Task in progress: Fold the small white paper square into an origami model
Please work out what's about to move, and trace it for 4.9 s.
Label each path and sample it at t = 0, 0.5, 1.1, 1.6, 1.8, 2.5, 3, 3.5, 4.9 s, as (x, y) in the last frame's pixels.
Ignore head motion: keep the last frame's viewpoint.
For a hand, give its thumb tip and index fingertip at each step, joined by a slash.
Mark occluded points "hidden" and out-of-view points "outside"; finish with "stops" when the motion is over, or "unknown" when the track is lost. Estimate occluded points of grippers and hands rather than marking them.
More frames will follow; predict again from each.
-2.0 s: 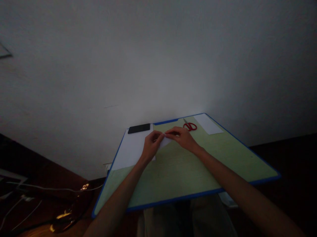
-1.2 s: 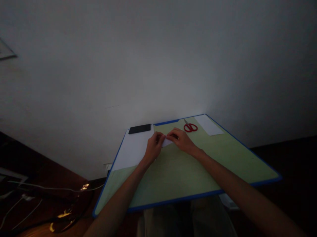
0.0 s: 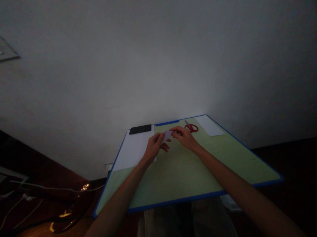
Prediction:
left hand: (165, 134)/(168, 137) (168, 136)/(168, 135) (169, 136)/(167, 133) (169, 138)/(168, 135) (165, 137)/(167, 135) (170, 140)/(168, 137) (168, 141)/(168, 133) (166, 136)/(163, 133) (164, 136)/(159, 134)
right hand: (172, 134)/(169, 132) (170, 132)/(169, 124) (170, 136)/(170, 123) (170, 140)/(170, 122) (172, 139)/(171, 122) (173, 134)/(170, 133) (173, 134)/(172, 133) (172, 140)/(168, 138) (167, 135)/(168, 137)

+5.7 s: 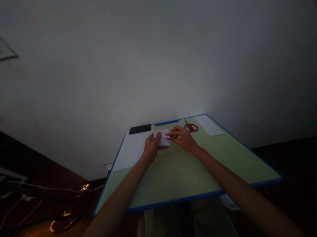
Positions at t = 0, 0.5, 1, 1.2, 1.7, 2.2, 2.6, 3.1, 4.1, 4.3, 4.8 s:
left hand: (162, 132)/(163, 134) (163, 133)/(161, 133) (167, 137)/(163, 132) (169, 138)/(165, 132) (169, 138)/(165, 133) (169, 138)/(165, 131) (170, 138)/(168, 139) (170, 139)/(165, 133) stops
right hand: (169, 137)/(165, 136) (168, 136)/(167, 135) (169, 134)/(170, 134) (168, 135)/(169, 135) (168, 133)/(170, 134) (168, 134)/(169, 135) (169, 134)/(170, 136) (168, 134)/(170, 132) stops

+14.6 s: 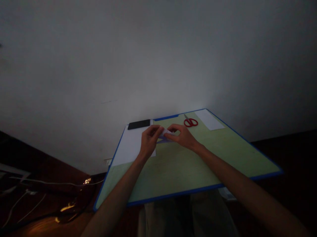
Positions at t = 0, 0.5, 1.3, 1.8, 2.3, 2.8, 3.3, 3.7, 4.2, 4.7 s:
small folded white origami paper: (165, 135) (165, 137) (164, 138) (165, 136) (165, 138) (166, 138) (166, 139) (167, 142) stops
left hand: (164, 129)/(162, 130) (164, 130)/(163, 131) (165, 130)/(163, 132) (167, 132)/(165, 131) (167, 137)/(165, 138) (167, 137)/(165, 139) (166, 139)/(167, 139) (169, 141)/(169, 141) stops
right hand: (164, 135)/(166, 134) (163, 133)/(167, 137) (165, 134)/(166, 136) (169, 132)/(170, 134) (170, 133)/(170, 137) (169, 134)/(170, 136) (169, 133)/(170, 136) (168, 136)/(171, 137) (169, 138)/(170, 140) (170, 137)/(170, 140)

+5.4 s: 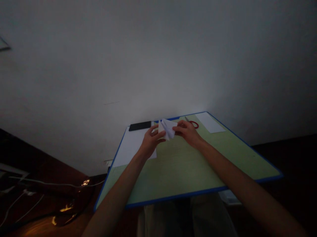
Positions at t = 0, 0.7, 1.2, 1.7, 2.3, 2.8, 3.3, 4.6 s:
small folded white origami paper: (167, 129) (165, 133) (165, 134) (165, 135) (165, 135) (164, 135) (163, 134) (160, 132)
left hand: (165, 132)/(161, 126) (169, 136)/(163, 133) (169, 136)/(163, 133) (169, 137)/(164, 132) (168, 138)/(161, 128) (167, 136)/(162, 129) (167, 135)/(160, 128) (165, 132)/(157, 126)
right hand: (173, 128)/(178, 127) (169, 130)/(170, 126) (170, 131)/(167, 124) (169, 132)/(170, 129) (170, 134)/(169, 132) (169, 133)/(168, 134) (168, 133)/(168, 132) (166, 133)/(167, 131)

